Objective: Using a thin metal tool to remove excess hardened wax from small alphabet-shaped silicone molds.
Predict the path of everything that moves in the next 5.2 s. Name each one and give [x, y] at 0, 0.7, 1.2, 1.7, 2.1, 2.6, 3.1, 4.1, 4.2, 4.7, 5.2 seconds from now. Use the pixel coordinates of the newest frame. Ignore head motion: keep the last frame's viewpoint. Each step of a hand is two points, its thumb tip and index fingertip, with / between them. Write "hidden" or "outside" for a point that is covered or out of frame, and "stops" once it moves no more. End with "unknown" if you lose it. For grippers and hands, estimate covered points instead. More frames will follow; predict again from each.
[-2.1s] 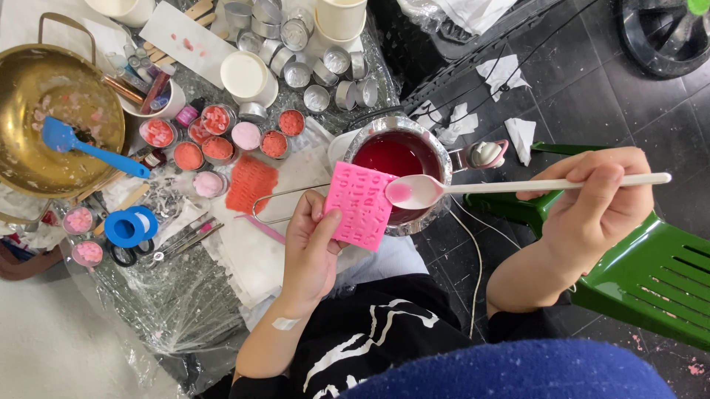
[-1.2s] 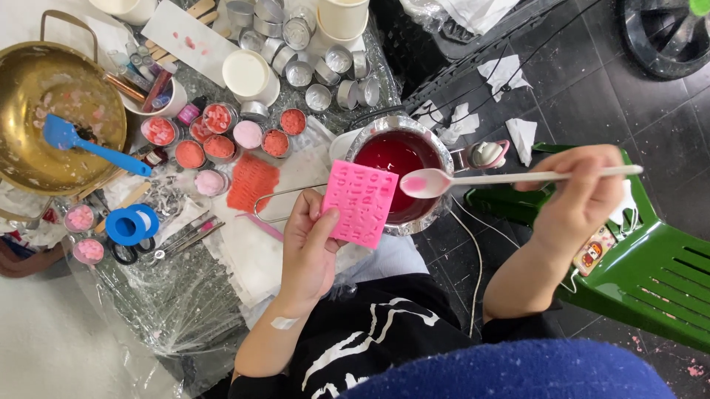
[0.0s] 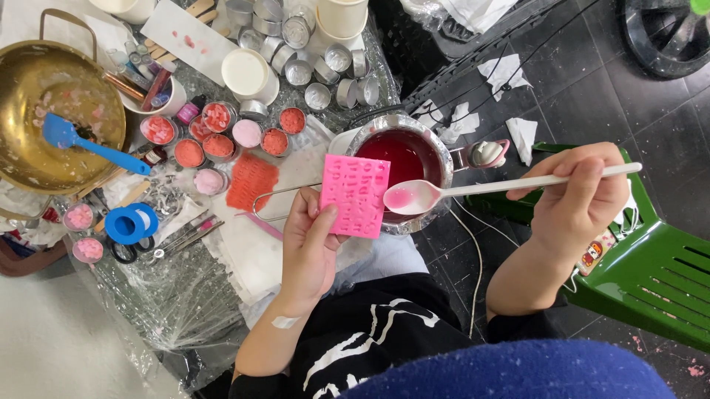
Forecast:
long white plastic spoon: [513, 185] [512, 190] [516, 193] [520, 195] [523, 196] [524, 198] [528, 199] [532, 196] [533, 195] [538, 193] [498, 178]
right hand: [601, 161]/[564, 174] [596, 168]/[563, 179] [597, 169]/[567, 183] [600, 178]/[570, 187] [603, 180]/[572, 189] [602, 185]/[574, 193] [608, 188]/[578, 190] [612, 185]/[584, 187] [612, 183]/[583, 185] [615, 185]/[587, 182] [563, 157]/[538, 169]

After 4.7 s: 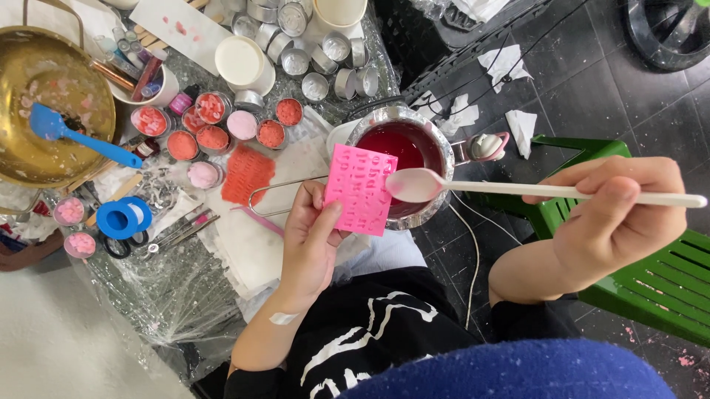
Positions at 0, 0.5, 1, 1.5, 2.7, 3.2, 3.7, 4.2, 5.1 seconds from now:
long white plastic spoon: [545, 191] [502, 175] [471, 173] [518, 172] [529, 189] [531, 191] [542, 186] [492, 172] [510, 168]
left hand: [336, 204]/[322, 205] [335, 209]/[318, 207] [335, 211]/[318, 207] [328, 209]/[319, 203] [334, 207]/[324, 202] [334, 206]/[325, 202] [334, 206]/[325, 202] [334, 207]/[323, 202] [330, 203]/[325, 185]
right hand: [626, 184]/[596, 180] [569, 153]/[543, 166] [517, 147]/[502, 158] [603, 147]/[569, 166] [619, 169]/[583, 176] [623, 171]/[585, 179] [640, 175]/[598, 176] [546, 149]/[527, 160] [587, 145]/[558, 161]

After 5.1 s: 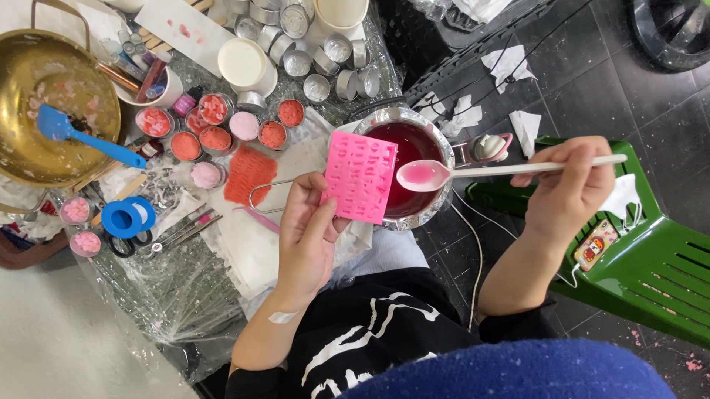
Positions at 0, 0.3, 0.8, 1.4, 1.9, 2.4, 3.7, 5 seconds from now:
long white plastic spoon: [511, 168] [519, 179] [516, 192] [518, 194] [523, 197] [527, 199] [544, 200] [472, 172]
right hand: [588, 146]/[559, 162] [609, 154]/[571, 173] [603, 171]/[570, 183] [603, 175]/[574, 185] [607, 179]/[576, 190] [610, 184]/[579, 191] [620, 185]/[596, 187] [512, 146]/[500, 155]

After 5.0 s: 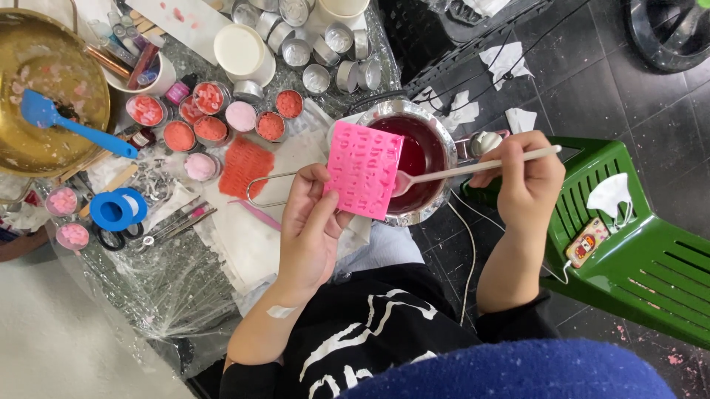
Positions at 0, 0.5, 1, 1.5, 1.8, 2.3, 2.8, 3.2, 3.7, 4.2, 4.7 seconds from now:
long white plastic spoon: [473, 167] [543, 173] [535, 171] [539, 173] [544, 167] [483, 167] [476, 171] [520, 175] [516, 177] [519, 181] [525, 180]
left hand: [333, 194]/[329, 175] [334, 193]/[331, 171] [334, 193]/[332, 169] [336, 193]/[334, 168] [336, 195]/[331, 168] [335, 197]/[331, 171] [337, 199]/[329, 171] [341, 196]/[333, 165] [342, 193]/[336, 162] stops
right hand: [514, 141]/[501, 150] [637, 145]/[600, 163] [623, 142]/[587, 158] [629, 144]/[593, 158] [639, 140]/[600, 160] [529, 149]/[515, 155] [535, 151]/[518, 159] [601, 159]/[570, 170] [602, 162]/[570, 168] [603, 168]/[574, 170] [609, 165]/[581, 168]

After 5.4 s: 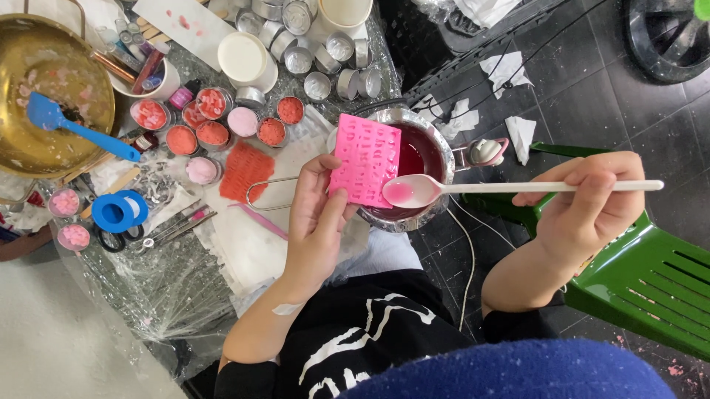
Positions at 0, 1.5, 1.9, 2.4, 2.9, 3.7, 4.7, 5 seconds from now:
long white plastic spoon: [522, 187] [530, 197] [535, 205] [529, 212] [535, 211] [547, 189] [474, 169] [518, 169]
right hand: [609, 178]/[579, 174] [621, 201]/[594, 183] [623, 223]/[600, 197] [617, 235]/[595, 208] [621, 240]/[603, 211] [643, 203]/[609, 184] [526, 150]/[510, 158] [595, 153]/[563, 164]

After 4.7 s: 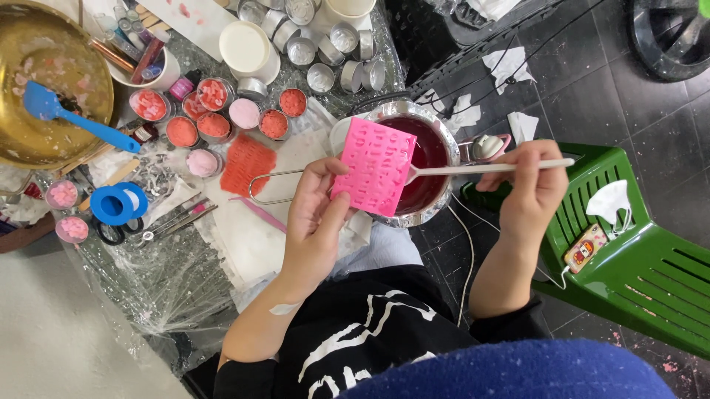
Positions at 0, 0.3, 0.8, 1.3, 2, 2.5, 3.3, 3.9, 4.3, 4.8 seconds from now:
long white plastic spoon: [477, 168] [520, 169] [528, 169] [532, 174] [536, 182] [537, 183] [538, 193] [536, 199] [548, 190] [550, 190]
right hand: [529, 150]/[513, 158] [599, 154]/[566, 164] [627, 160]/[586, 165] [625, 172]/[588, 167] [631, 185]/[597, 175] [630, 193]/[598, 175] [639, 203]/[605, 181] [622, 225]/[601, 195] [640, 212]/[614, 184] [641, 215]/[612, 189]

